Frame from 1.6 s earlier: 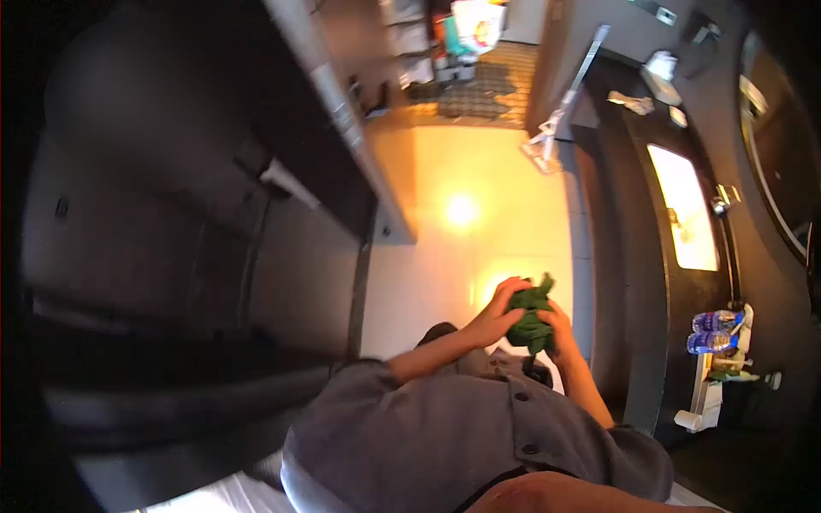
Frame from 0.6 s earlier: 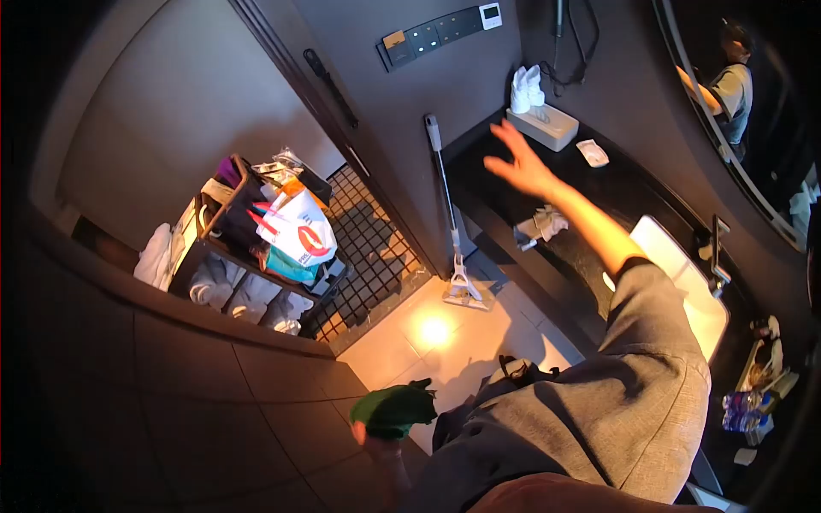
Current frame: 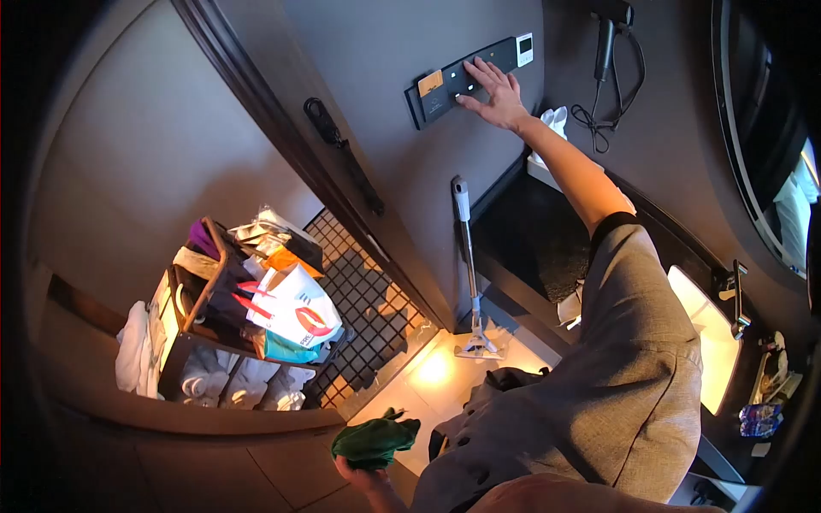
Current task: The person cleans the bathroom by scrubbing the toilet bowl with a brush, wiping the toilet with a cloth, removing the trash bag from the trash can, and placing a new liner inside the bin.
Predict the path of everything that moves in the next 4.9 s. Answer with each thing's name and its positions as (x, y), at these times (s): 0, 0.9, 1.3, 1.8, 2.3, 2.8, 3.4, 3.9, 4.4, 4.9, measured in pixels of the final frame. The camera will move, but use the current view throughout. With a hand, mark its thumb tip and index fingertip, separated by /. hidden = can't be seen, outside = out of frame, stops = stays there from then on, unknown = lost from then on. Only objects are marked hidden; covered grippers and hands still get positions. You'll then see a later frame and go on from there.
green cloth: (375, 439) (444, 329) (436, 327) (304, 290) (189, 226) (192, 266) stops
grey cleaning caddy: hidden hidden hidden hidden hidden hidden (308, 339) (318, 331) (337, 339) (366, 399)
left hand: (339, 453)/(344, 432) (421, 349)/(410, 331) (414, 381)/(392, 349) (340, 391)/(325, 377) (284, 401)/(275, 389) (296, 417)/(292, 416) (363, 422)/(360, 424) (358, 407)/(357, 409) (360, 418)/(361, 421) (447, 455)/(445, 458)
right hand: (459, 100)/(465, 65) (484, 341)/(450, 317) (470, 275)/(443, 266) (307, 236)/(296, 215) (169, 199)/(164, 188) (191, 298)/(186, 296) (333, 360)/(331, 359) (303, 330)/(302, 329) (330, 330)/(328, 330) (371, 400)/(368, 398)

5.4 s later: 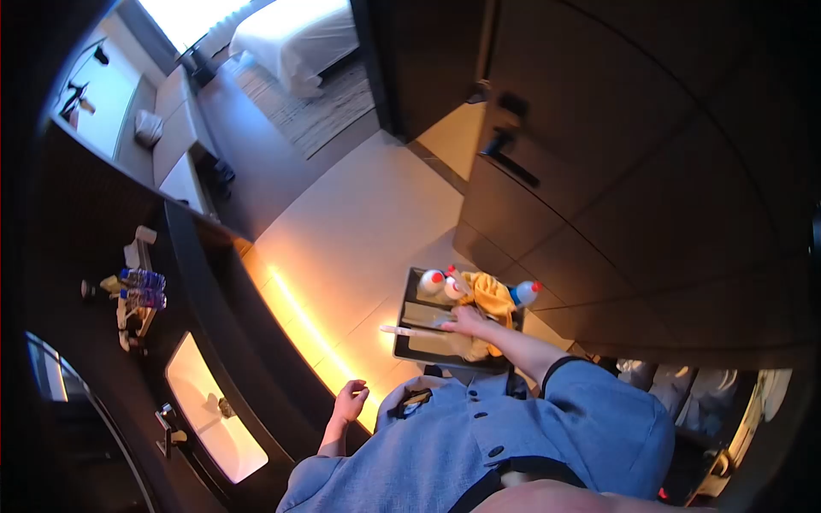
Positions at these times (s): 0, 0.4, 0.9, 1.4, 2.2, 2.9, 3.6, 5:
grey cleaning caddy: (452, 323) (369, 235) (386, 156) (410, 126) (427, 148) (440, 165) (446, 168) (446, 168)
left hand: (366, 391)/(362, 384) (324, 322)/(321, 318) (295, 205)/(296, 204) (308, 112)/(312, 111) (354, 131)/(366, 131) (315, 143)/(338, 140) (328, 138)/(350, 136) unknown
right hand: (443, 329)/(452, 319) (359, 231)/(367, 221) (379, 148)/(387, 145) (398, 114)/(411, 118) (413, 134)/(423, 137) (419, 155)/(420, 158) (427, 144)/(435, 148) unknown

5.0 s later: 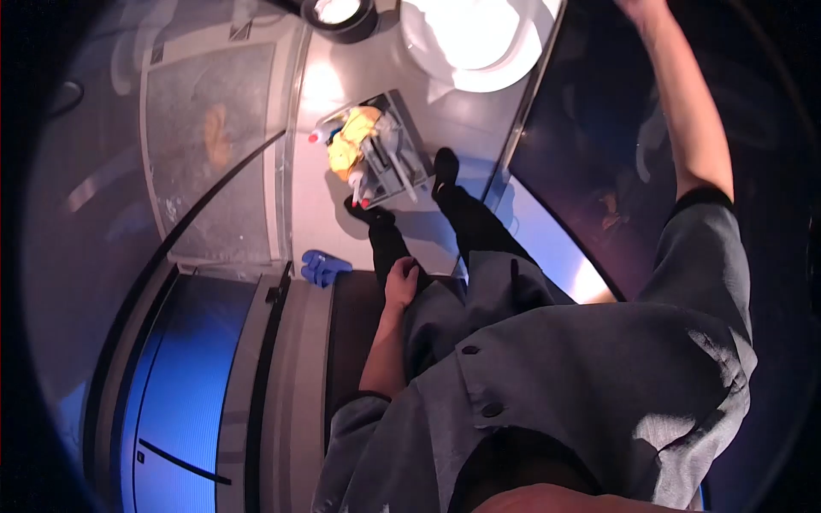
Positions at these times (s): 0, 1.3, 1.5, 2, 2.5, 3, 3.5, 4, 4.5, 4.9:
white toilet brush: (400, 163) (411, 178) (423, 178) (516, 93) (469, 13) (454, 50) (452, 52) (445, 36) (467, 53) (479, 38)

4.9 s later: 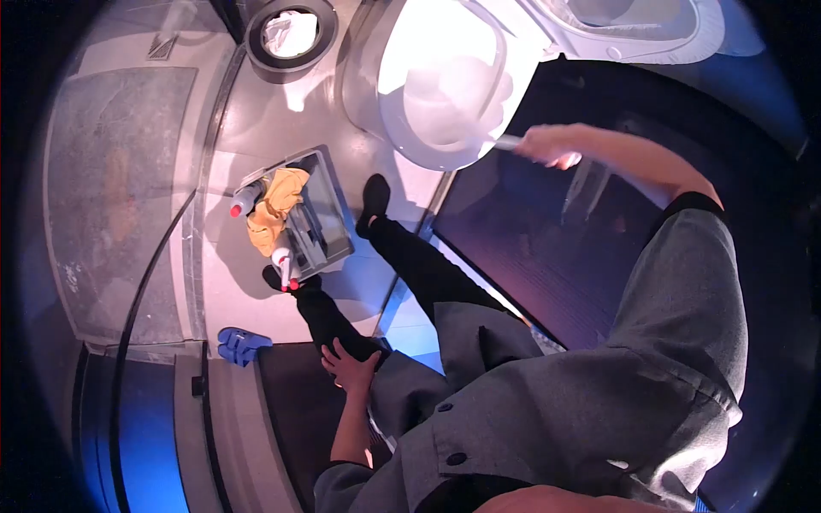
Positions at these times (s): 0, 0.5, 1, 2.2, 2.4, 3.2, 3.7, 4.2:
white toilet brush: (472, 128) (518, 46) (494, 27) (485, 138) (447, 138) (457, 96) (465, 110) (482, 163)
left hand: (376, 358)/(334, 340) (378, 357)/(335, 339) (381, 355)/(337, 337) (368, 359)/(327, 341) (363, 357)/(328, 342) (350, 362)/(334, 354) (358, 364)/(344, 356) (330, 372)/(315, 360)
right hand: (519, 145)/(536, 158) (551, 65)/(555, 64) (537, 54)/(540, 55) (514, 150)/(524, 163) (472, 155)/(486, 173) (483, 106)/(480, 123) (485, 126)/(485, 147) (488, 222)/(480, 240)

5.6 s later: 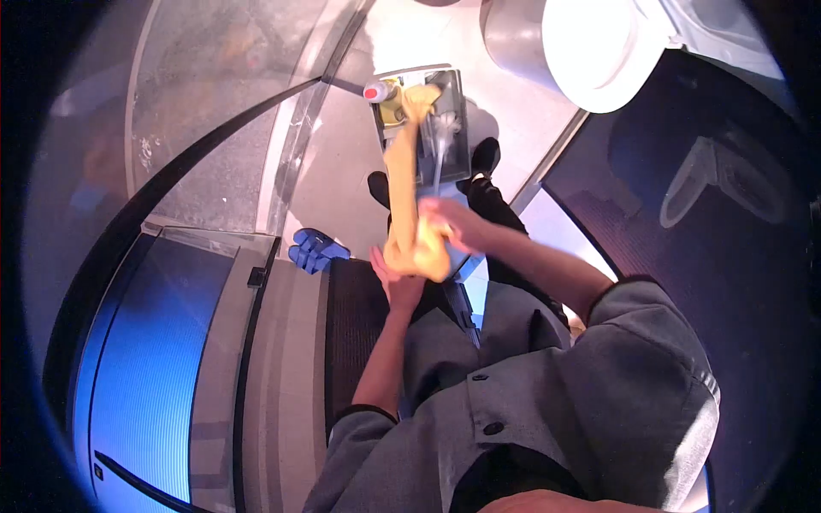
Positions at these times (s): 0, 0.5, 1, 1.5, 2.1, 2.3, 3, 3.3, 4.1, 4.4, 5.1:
grey cleaning caddy: (423, 124) (423, 124) (423, 124) (423, 124) (423, 124) (423, 124) (423, 124) (423, 124) (423, 124) (421, 126) (504, 201)
yellow cloth: (413, 218) (508, 235) (670, 178) outside (675, 62) outside (622, 85) (506, 158) (401, 132) (400, 151) (400, 151)
left hand: (429, 268)/(392, 243) (525, 256)/(526, 215) (687, 167)/(683, 105) (567, 177)/(536, 147) (559, 178)/(549, 161) (567, 172)/(557, 158) (551, 180)/(545, 170) (513, 215)/(506, 204) (429, 315)/(409, 278) (431, 316)/(411, 280) (391, 301)/(388, 270)
right hand: (429, 218)/(429, 225) (576, 189)/(556, 188) (687, 150)/(646, 123) outside (667, 74)/(662, 68) outside (619, 97)/(616, 84) (516, 160)/(508, 150) (423, 140)/(436, 122) (415, 144)/(420, 138) (489, 216)/(492, 208)

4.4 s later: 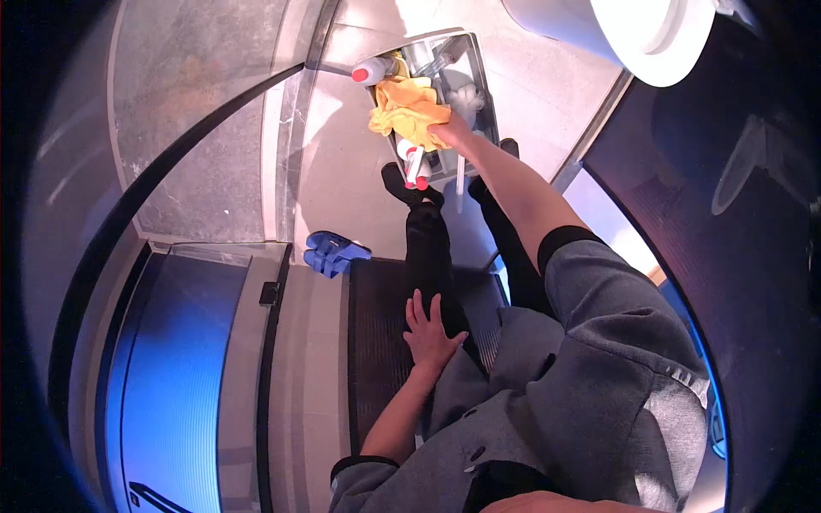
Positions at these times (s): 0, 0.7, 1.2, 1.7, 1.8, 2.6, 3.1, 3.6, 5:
grey cleaning caddy: (434, 105) (536, 191) (582, 294) (574, 275) (563, 259) (554, 234) stops
black trash can rim ring: outside outside outside outside outside outside outside outside (579, 206)
left hand: (462, 336)/(437, 297) (414, 324)/(408, 290) (429, 309)/(417, 285) (505, 298)/(500, 269) (476, 292)/(471, 257) (449, 432)/(471, 369) (305, 487)/(310, 410) (368, 299)/(346, 224) (620, 296)/(687, 235)
right hand: (428, 128)/(434, 119) (527, 219)/(529, 206) (567, 317)/(569, 302) (567, 294)/(564, 282) (560, 275)/(557, 266) (547, 244)/(549, 240) (502, 249)/(504, 242) outside (503, 288)/(508, 260)

